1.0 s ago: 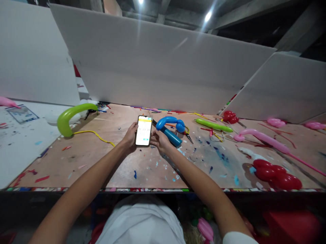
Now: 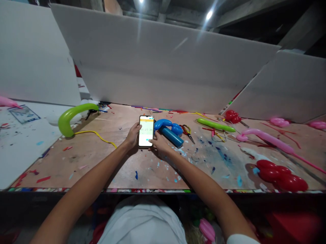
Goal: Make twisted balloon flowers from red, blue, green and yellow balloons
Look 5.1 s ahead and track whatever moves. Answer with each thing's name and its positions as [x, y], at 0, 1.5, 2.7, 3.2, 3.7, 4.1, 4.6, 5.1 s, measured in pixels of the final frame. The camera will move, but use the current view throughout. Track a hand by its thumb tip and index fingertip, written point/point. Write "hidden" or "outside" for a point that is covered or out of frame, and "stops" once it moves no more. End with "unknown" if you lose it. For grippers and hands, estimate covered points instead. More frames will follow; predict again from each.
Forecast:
black smartphone: [146, 131] [147, 131] [145, 133] [147, 132] [146, 130] [132, 119] [135, 119] [135, 119]
blue twisted balloon: [169, 125] [169, 125] [169, 125] [169, 125] [169, 125] [169, 125] [163, 102] [157, 92]
left hand: [143, 126]/[144, 124] [145, 129]/[146, 123] [140, 122]/[148, 124] [141, 123]/[151, 125] [143, 124]/[147, 124] [130, 119]/[131, 120] [133, 117]/[131, 116] [157, 111]/[157, 103]
right hand: [148, 141]/[148, 132] [148, 143]/[147, 134] [149, 137]/[146, 134] [150, 135]/[147, 134] [150, 133]/[147, 133] [166, 132]/[164, 132] [168, 115]/[168, 115] [165, 108]/[164, 107]

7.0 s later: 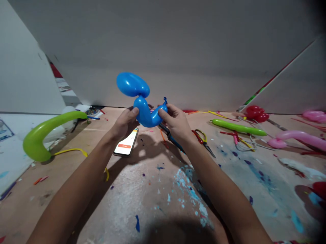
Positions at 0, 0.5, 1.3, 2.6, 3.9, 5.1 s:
blue twisted balloon: [140, 97] [134, 113] [144, 114] [150, 110] [150, 121] [147, 119]
short lime green balloon: [237, 128] [237, 128] [237, 128] [237, 128] [191, 114] [170, 127]
left hand: [141, 109]/[152, 107] [152, 129]/[158, 117] [154, 125]/[156, 124] [152, 120]/[146, 109] [152, 117]/[152, 113] [153, 119]/[151, 119]
right hand: [158, 109]/[158, 109] [151, 125]/[144, 112] [156, 120]/[150, 120] [153, 120]/[154, 122] [178, 107]/[180, 103] [157, 127]/[155, 122]

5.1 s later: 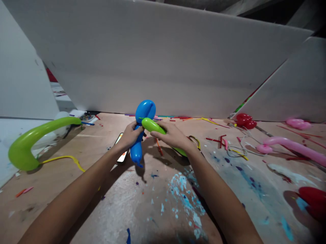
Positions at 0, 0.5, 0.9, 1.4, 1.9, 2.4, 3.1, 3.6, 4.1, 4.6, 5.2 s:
blue twisted balloon: [141, 126] [137, 128] [128, 124] [139, 150] [139, 150] [139, 150] [139, 150] [153, 138] [140, 120] [139, 120] [145, 122]
short lime green balloon: [163, 134] [159, 137] [160, 129] [159, 139] [165, 145] [156, 138] [140, 113] [136, 110] [152, 114] [152, 115] [162, 121]
left hand: [148, 126]/[146, 126] [149, 138]/[147, 121] [143, 126]/[136, 109] [148, 136]/[153, 123] [148, 145]/[153, 141] [148, 142]/[147, 146] [139, 120]/[138, 118] [137, 118]/[132, 112] [146, 128]/[141, 128] [145, 122]/[143, 126] [151, 127]/[149, 129]
right hand: [151, 134]/[149, 129] [146, 135]/[148, 134] [154, 126]/[155, 130] [150, 129]/[154, 141] [152, 141]/[160, 149] [151, 143]/[151, 136] [159, 124]/[158, 115] [146, 142]/[147, 135] [151, 132]/[149, 122] [147, 135]/[142, 126] [150, 130]/[149, 123]

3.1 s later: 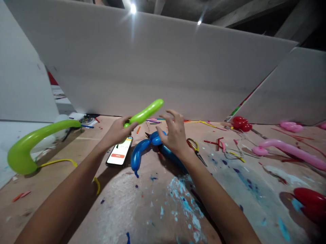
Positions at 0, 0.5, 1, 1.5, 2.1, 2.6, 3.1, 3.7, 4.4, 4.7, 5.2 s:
blue twisted balloon: [148, 143] [153, 140] [140, 124] [139, 123] [145, 125] [140, 118] [144, 121] [144, 116] [141, 117] [145, 120] [147, 120]
short lime green balloon: [141, 117] [137, 114] [151, 118] [152, 118] [161, 124] [163, 131] [151, 149] [154, 141] [149, 133] stops
left hand: [139, 123]/[138, 121] [136, 121]/[132, 115] [145, 131]/[141, 131] [145, 125]/[143, 129] [151, 130]/[148, 132] [147, 124]/[146, 125] [144, 127]/[148, 133] [147, 128]/[142, 129] [141, 122]/[140, 123] [142, 124]/[145, 125] [145, 126]/[146, 127]
right hand: [158, 127]/[157, 118] [146, 144]/[146, 138] [151, 134]/[149, 125] [146, 138]/[142, 129] [149, 133]/[148, 126] [148, 133]/[147, 126] [150, 138]/[141, 127] [151, 129]/[149, 131] [145, 140]/[147, 129] [148, 140]/[146, 132] [147, 141]/[147, 133]

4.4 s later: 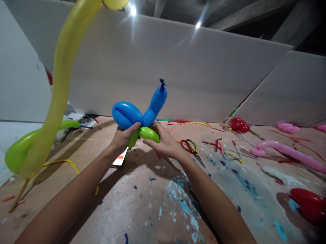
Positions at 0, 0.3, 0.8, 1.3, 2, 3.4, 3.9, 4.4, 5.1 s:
blue twisted balloon: [141, 118] [144, 121] [147, 121] [147, 121] [147, 121] [150, 137] [150, 129] [138, 122] [136, 117]
short lime green balloon: [148, 134] [148, 135] [148, 135] [149, 135] [148, 136] [148, 148] [135, 137] [151, 117] [159, 113]
left hand: [140, 123]/[139, 124] [141, 125]/[144, 127] [144, 128]/[146, 128] [145, 128]/[146, 126] [145, 129]/[146, 126] [140, 140]/[140, 140] [147, 136]/[143, 137] [144, 130]/[138, 128] [143, 122]/[141, 120]
right hand: [144, 141]/[146, 130] [147, 141]/[145, 133] [146, 142]/[146, 134] [145, 142]/[146, 135] [145, 142]/[146, 136] [156, 130]/[148, 134] [155, 133]/[147, 124] [146, 132]/[153, 131] [149, 134]/[155, 116]

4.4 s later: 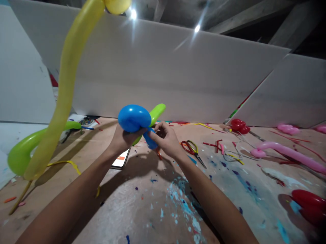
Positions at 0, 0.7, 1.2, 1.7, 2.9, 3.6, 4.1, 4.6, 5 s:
blue twisted balloon: [140, 123] [138, 118] [137, 116] [141, 119] [149, 114] [154, 120] [155, 105] [142, 92] [127, 98]
short lime green balloon: [152, 118] [161, 115] [158, 146] [159, 150] [164, 146] [148, 130] [163, 132] [154, 118] [147, 127]
left hand: [145, 131]/[139, 129] [144, 123]/[143, 121] [144, 124]/[142, 122] [146, 132]/[149, 138] [154, 134]/[149, 134] [151, 113]/[152, 114] [152, 123]/[153, 118] [140, 109]/[143, 108] [135, 126]/[150, 118]
right hand: [147, 133]/[155, 132] [150, 135]/[156, 117] [145, 142]/[141, 128] [152, 141]/[143, 125] [154, 134]/[157, 108] [158, 128]/[155, 112] [159, 120]/[158, 111] [156, 120]/[155, 122] [153, 123]/[147, 137]

